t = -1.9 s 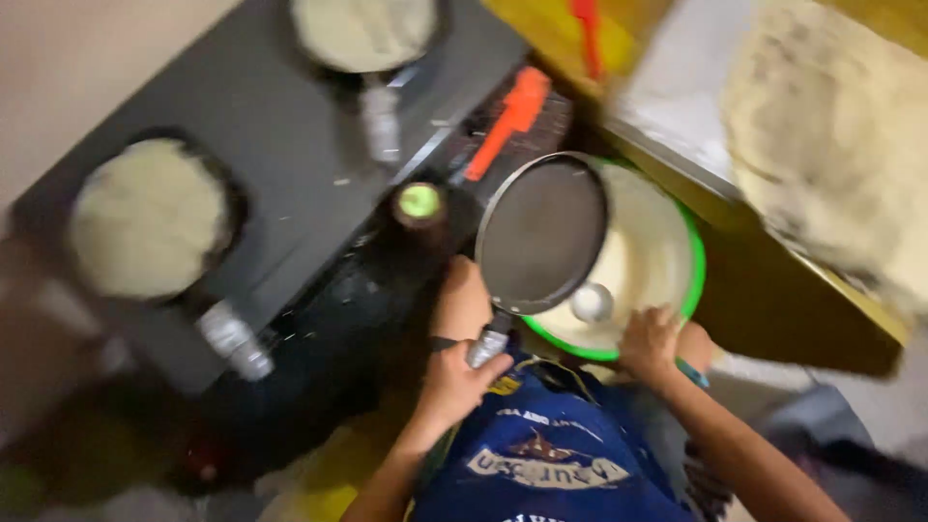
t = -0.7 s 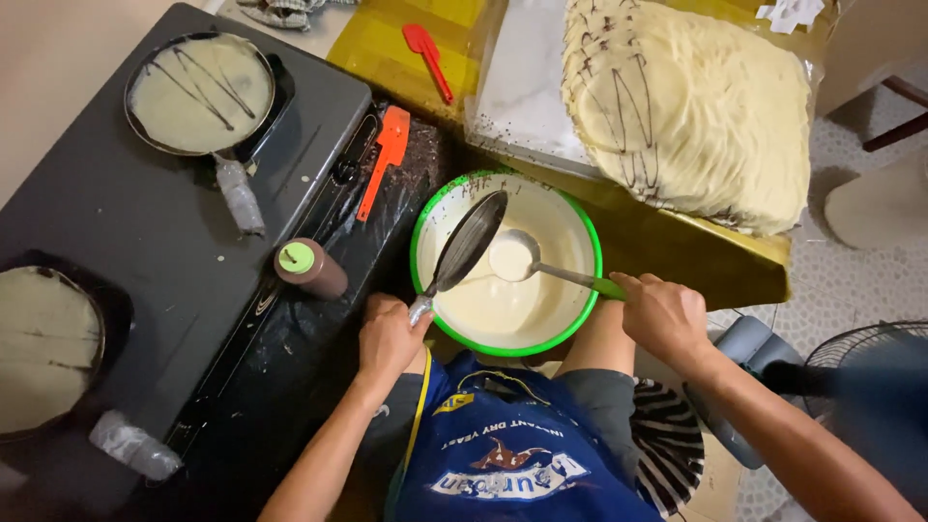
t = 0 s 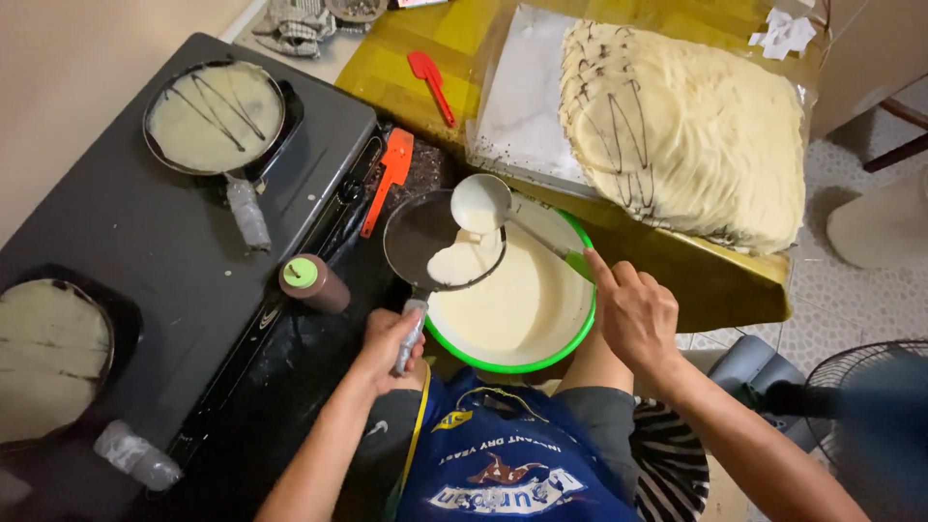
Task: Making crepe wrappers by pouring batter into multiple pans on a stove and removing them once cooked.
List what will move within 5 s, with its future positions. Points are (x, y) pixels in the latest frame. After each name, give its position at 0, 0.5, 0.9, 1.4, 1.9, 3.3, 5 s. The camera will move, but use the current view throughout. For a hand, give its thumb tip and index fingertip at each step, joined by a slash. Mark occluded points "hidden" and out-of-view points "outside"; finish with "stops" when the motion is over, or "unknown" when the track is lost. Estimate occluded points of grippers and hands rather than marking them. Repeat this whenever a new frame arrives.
small frying pan with wrapped handle: (444, 241) (470, 208) (518, 257) (498, 258) (505, 260) (340, 200) (44, 349)
small frying pan with wrapped handle: (36, 360) (36, 360) (36, 360) (36, 360) (36, 360) outside (638, 96)
metal ladle with green handle: (522, 228) (525, 248) (551, 239) (582, 253) (553, 320) (563, 315) (563, 315)
left hand: (416, 307)/(419, 338) (473, 321)/(472, 334) (484, 312)/(471, 341) (468, 348)/(441, 360) (426, 325)/(412, 336) (248, 366)/(256, 370) (355, 374)/(319, 370)
right hand: (610, 288)/(588, 252) (622, 311)/(602, 275) (617, 300)/(613, 270) (647, 324)/(646, 290) (585, 341)/(580, 336) (23, 449)/(32, 462) (700, 187)/(704, 143)

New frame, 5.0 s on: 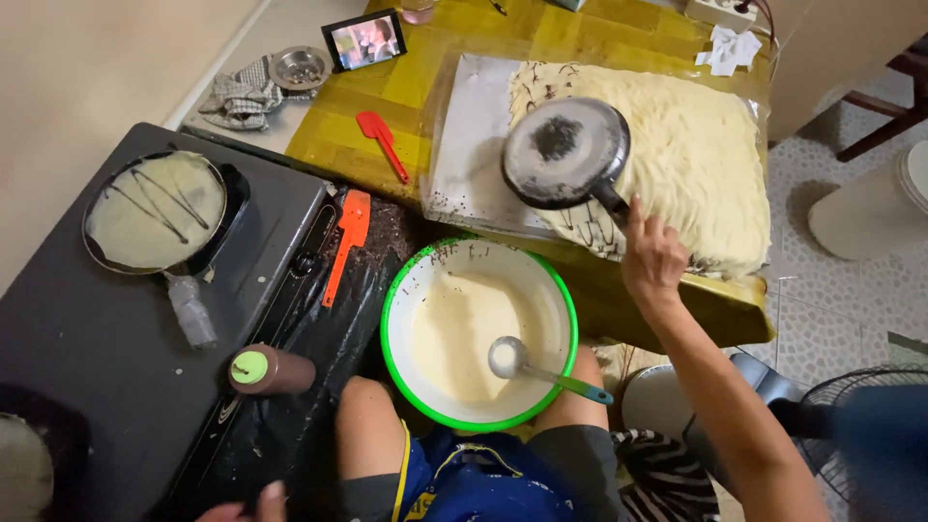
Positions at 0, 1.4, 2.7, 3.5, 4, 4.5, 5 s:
small frying pan with wrapped handle: (566, 152) (344, 369) outside (344, 367) (365, 351) (404, 327) (380, 327)
metal ladle with green handle: (542, 374) (542, 374) (542, 374) (510, 344) (508, 344) (462, 335) (445, 307)
chocolate squeeze bottle with green cap: (273, 371) (461, 344) (255, 381) (245, 378) stops
left hand: (307, 476)/(269, 477) (373, 484)/(374, 502) outside (365, 484)/(369, 490) (352, 443)/(333, 465) (385, 396)/(387, 421) (372, 415)/(387, 438)
right hand: (641, 235)/(635, 194) (423, 391)/(434, 338) (241, 422)/(240, 361) (537, 363)/(542, 367) (566, 362)/(561, 348) (546, 375)/(531, 343) (529, 351)/(514, 324)

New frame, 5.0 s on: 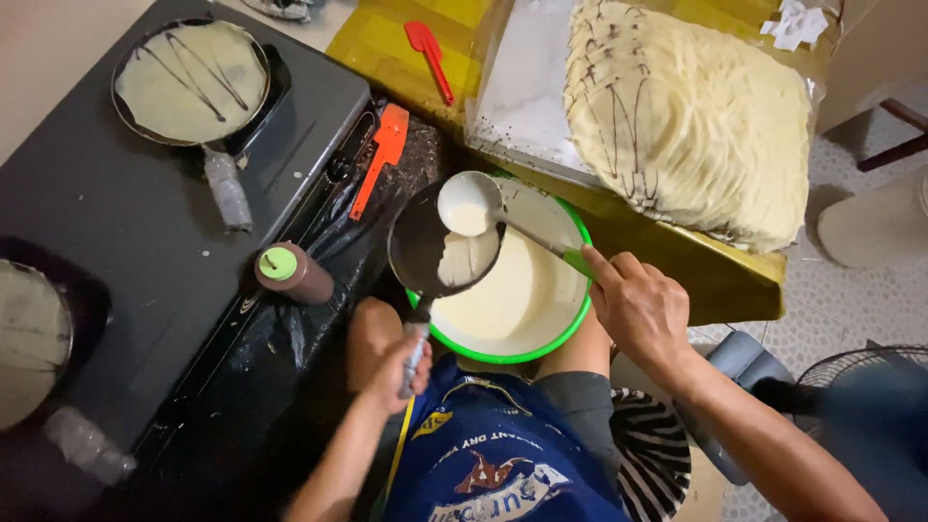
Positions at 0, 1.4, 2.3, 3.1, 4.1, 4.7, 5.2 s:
small frying pan with wrapped handle: (445, 239) (508, 249) (491, 266) (465, 264) (196, 91) (196, 82) (196, 82)
small frying pan with wrapped handle: (191, 81) (191, 81) (191, 81) (161, 65) (554, 181) (653, 135) (652, 93)
metal ladle with green handle: (519, 228) (584, 245) (541, 314) hidden (566, 320) stops
left hand: (416, 327)/(424, 351) (452, 333)/(443, 354) (421, 338)/(415, 345) (459, 348)/(455, 367) (266, 147)/(287, 158) (237, 161)/(282, 154) (358, 221)/(399, 239)
right hand: (599, 280)/(589, 252) (640, 317)/(642, 286) (576, 340)/(578, 326) (192, 176)/(231, 207) (628, 288)/(590, 275) (697, 228)/(709, 193) (706, 213)/(727, 161)

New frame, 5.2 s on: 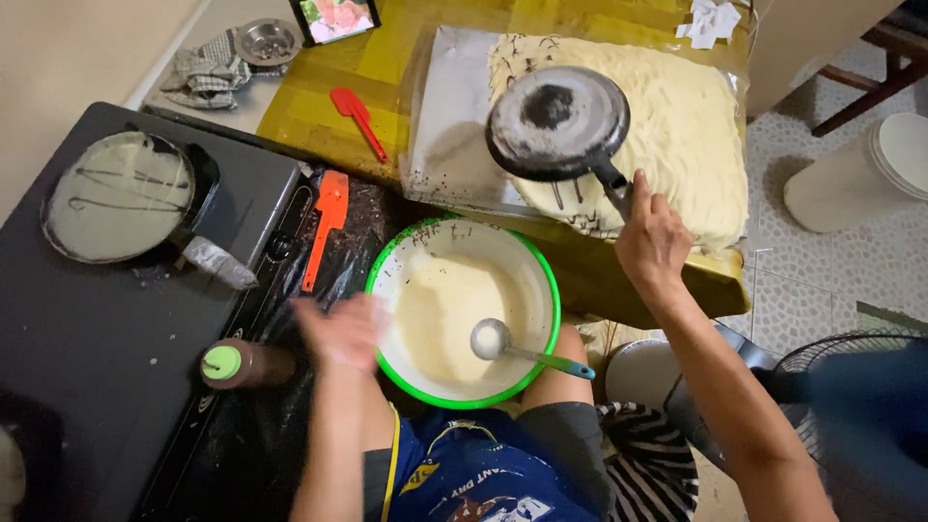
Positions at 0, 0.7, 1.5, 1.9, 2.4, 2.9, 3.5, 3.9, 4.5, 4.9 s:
small frying pan with wrapped handle: (557, 122) (127, 367) (440, 326) (442, 316) (62, 417) (274, 330) (451, 310) (419, 324) (348, 328) (361, 315)
metal ladle with green handle: (525, 354) (525, 354) (525, 354) (525, 354) (525, 354) (525, 354) (525, 354) (525, 354) (495, 324) (505, 324)
chocolate squeeze bottle with green cap: (249, 364) (361, 339) (498, 309) (539, 334) (282, 345) (265, 354) (246, 365) stops
left hand: (296, 301)/(341, 309) (262, 511)/(254, 495) (429, 433)/(434, 441) (432, 423)/(435, 433) outside (325, 487)/(331, 487) (429, 445)/(431, 450) (414, 451)/(417, 460) (364, 453)/(369, 463) (363, 427)/(356, 458)
right hand: (634, 226)/(639, 174) (308, 371)/(311, 336) (485, 319)/(476, 313) (513, 353)/(528, 316) (279, 386)/(277, 336) (358, 273)/(354, 256) (666, 430)/(671, 441) (656, 403)/(668, 367) (520, 343)/(524, 348) (559, 337)/(548, 324)

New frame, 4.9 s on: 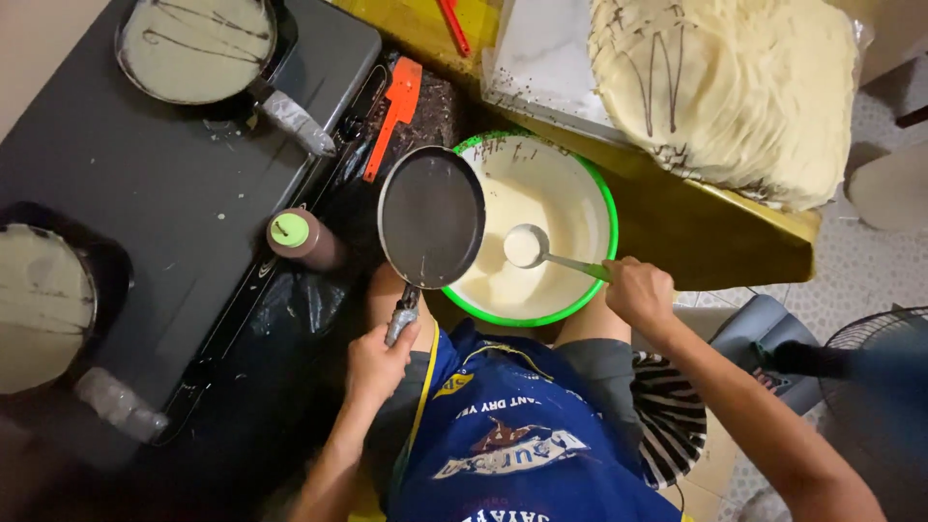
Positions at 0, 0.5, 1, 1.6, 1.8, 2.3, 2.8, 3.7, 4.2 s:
small frying pan with wrapped handle: (431, 218) (499, 218) (461, 207) (511, 195) (526, 236) (551, 232) (532, 239) (497, 231) (496, 228)
metal ladle with green handle: (563, 261) (555, 241) (545, 195) (538, 237) (558, 218) (607, 221) (615, 221) (572, 238) (597, 236)
left hand: (417, 327)/(404, 356) (456, 294)/(450, 317) (423, 291)/(429, 318) (483, 289)/(484, 315) (484, 285)/(471, 313) (483, 329)/(478, 342) (465, 319)/(448, 339) (452, 318)/(437, 339) (455, 320)/(436, 343)
right hand: (617, 285)/(607, 270) (648, 287)/(633, 259) (642, 251)/(622, 223) (636, 287)/(612, 265) (637, 281)/(630, 252) (685, 301)/(689, 263) (675, 294)/(684, 267) (626, 304)/(631, 277) (644, 308)/(652, 283)

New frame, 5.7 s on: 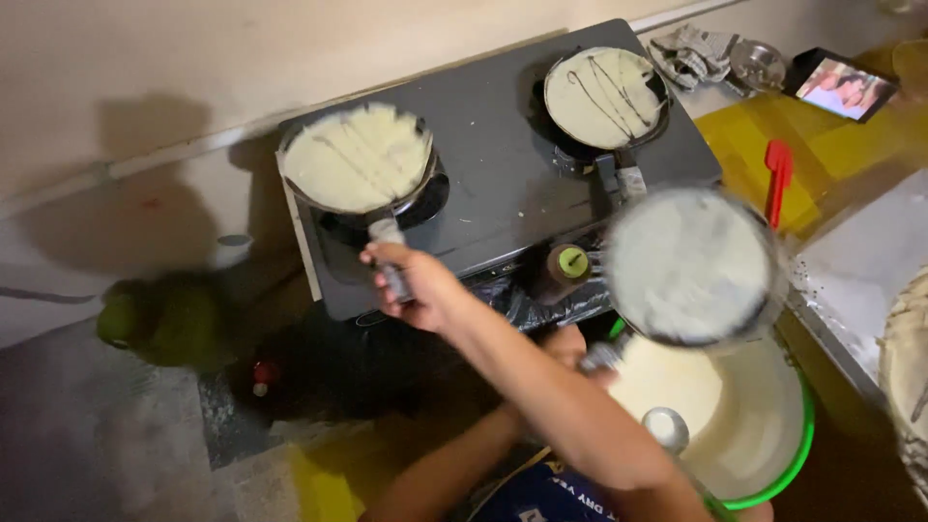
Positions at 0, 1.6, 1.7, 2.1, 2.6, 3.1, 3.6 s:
small frying pan with wrapped handle: (358, 160) outside outside (771, 275) (485, 248) (754, 409) (763, 423)
small frying pan with wrapped handle: (690, 265) (457, 227) stops
chocolate squeeze bottle with green cap: (566, 270) (566, 270) (566, 270) (566, 270) (557, 280) (816, 512) outside
right hand: (373, 244)/(372, 256) outside outside (740, 441)/(679, 434) (540, 303)/(571, 267) (790, 510)/(821, 480) outside

